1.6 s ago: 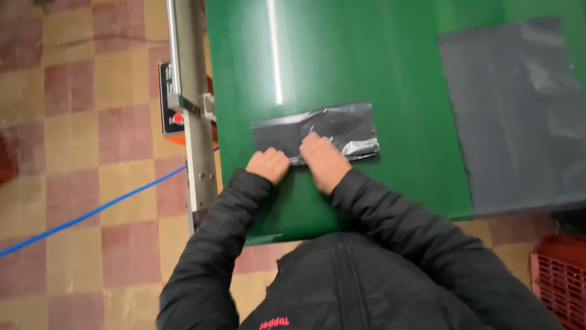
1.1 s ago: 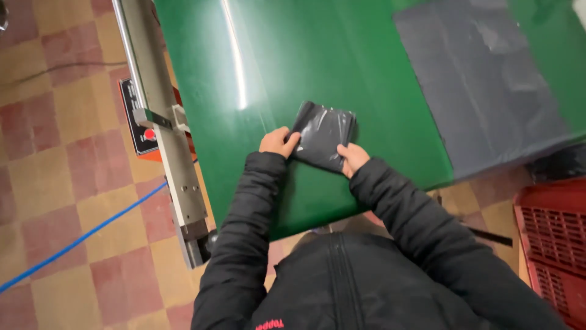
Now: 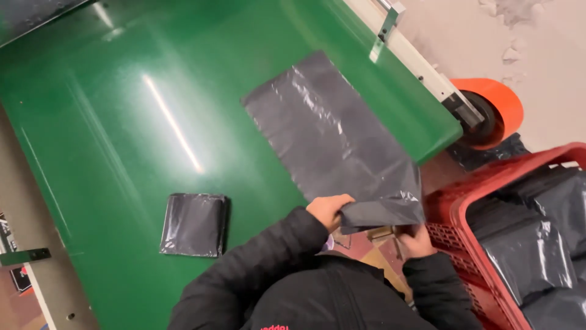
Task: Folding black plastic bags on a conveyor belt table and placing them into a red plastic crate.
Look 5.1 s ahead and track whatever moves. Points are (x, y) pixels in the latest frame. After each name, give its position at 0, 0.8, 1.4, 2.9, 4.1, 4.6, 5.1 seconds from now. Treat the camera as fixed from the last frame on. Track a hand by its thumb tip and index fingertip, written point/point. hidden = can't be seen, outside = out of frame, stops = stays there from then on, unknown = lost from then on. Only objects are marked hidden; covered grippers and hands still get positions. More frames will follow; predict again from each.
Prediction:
black plastic bag: (195, 225) (195, 225) (195, 225) (195, 225) (203, 182) (487, 260) outside
black plastic bag: (331, 142) (292, 133) (272, 134) (339, 132) (202, 160) (544, 280) outside
left hand: (342, 215)/(354, 203) (247, 131)/(242, 139) (225, 143)/(257, 133) (326, 121)/(316, 116) (196, 158)/(179, 153) (486, 244)/(513, 233) outside
right hand: (407, 228)/(406, 211) (300, 89)/(301, 68) (301, 104)/(296, 100) (358, 151)/(360, 156) (215, 175)/(227, 136) (528, 285)/(540, 272) outside

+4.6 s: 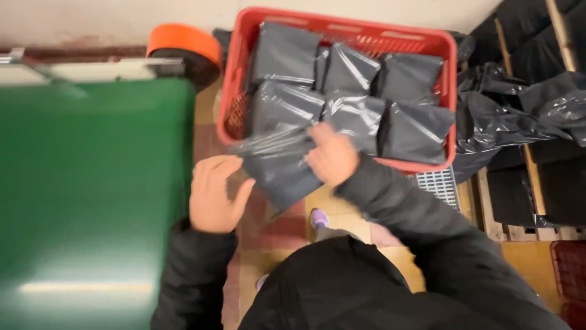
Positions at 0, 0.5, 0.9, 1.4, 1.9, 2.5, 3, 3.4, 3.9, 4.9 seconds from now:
black plastic bag: (279, 170) (373, 45) (371, 48) (379, 46) hidden hidden hidden hidden hidden hidden
black plastic bag: (282, 163) (413, 64) (422, 65) (417, 71) hidden hidden hidden hidden hidden hidden
left hand: (249, 179)/(238, 162) (337, 51)/(334, 45) (333, 54)/(331, 49) (360, 59)/(366, 47) outside outside outside outside outside outside
right hand: (314, 147)/(307, 132) (435, 58)/(449, 38) (418, 79)/(401, 52) (418, 82)/(399, 58) (241, 240)/(225, 233) outside outside outside outside outside

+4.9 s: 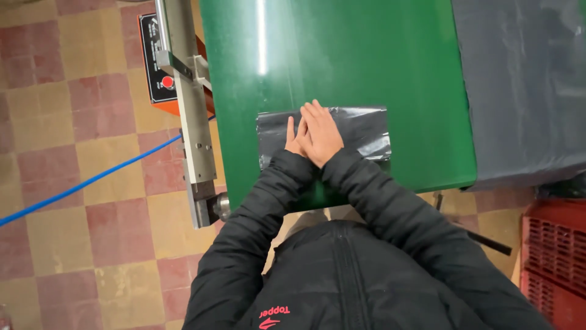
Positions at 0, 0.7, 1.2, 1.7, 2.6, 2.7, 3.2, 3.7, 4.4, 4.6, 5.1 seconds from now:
black plastic bag: (324, 136) (330, 89) (326, 95) (310, 106) stops
black plastic bag: (522, 87) (522, 87) (522, 87) (457, 55) (428, 67) (429, 70) (431, 56) (451, 55) (492, 65) (479, 81) (485, 82)
left hand: (325, 144)/(322, 115) (315, 139)/(314, 138) (298, 96)/(286, 103) (407, 163)/(435, 143) (368, 45)/(362, 44) (369, 48)/(362, 47) (421, 74)/(416, 55) (361, 74)/(373, 74) (457, 94)/(445, 103) (439, 67)/(435, 88) (466, 67)/(454, 64)
right hand: (306, 137)/(306, 112) (324, 153)/(311, 136) (346, 118)/(337, 120) (462, 161)/(443, 155) (474, 34)/(486, 18) (467, 29)/(482, 7) (446, 30)/(452, 16) (488, 85)/(484, 80) (453, 129)/(445, 122) (469, 124)/(467, 114) (478, 119)/(484, 120)

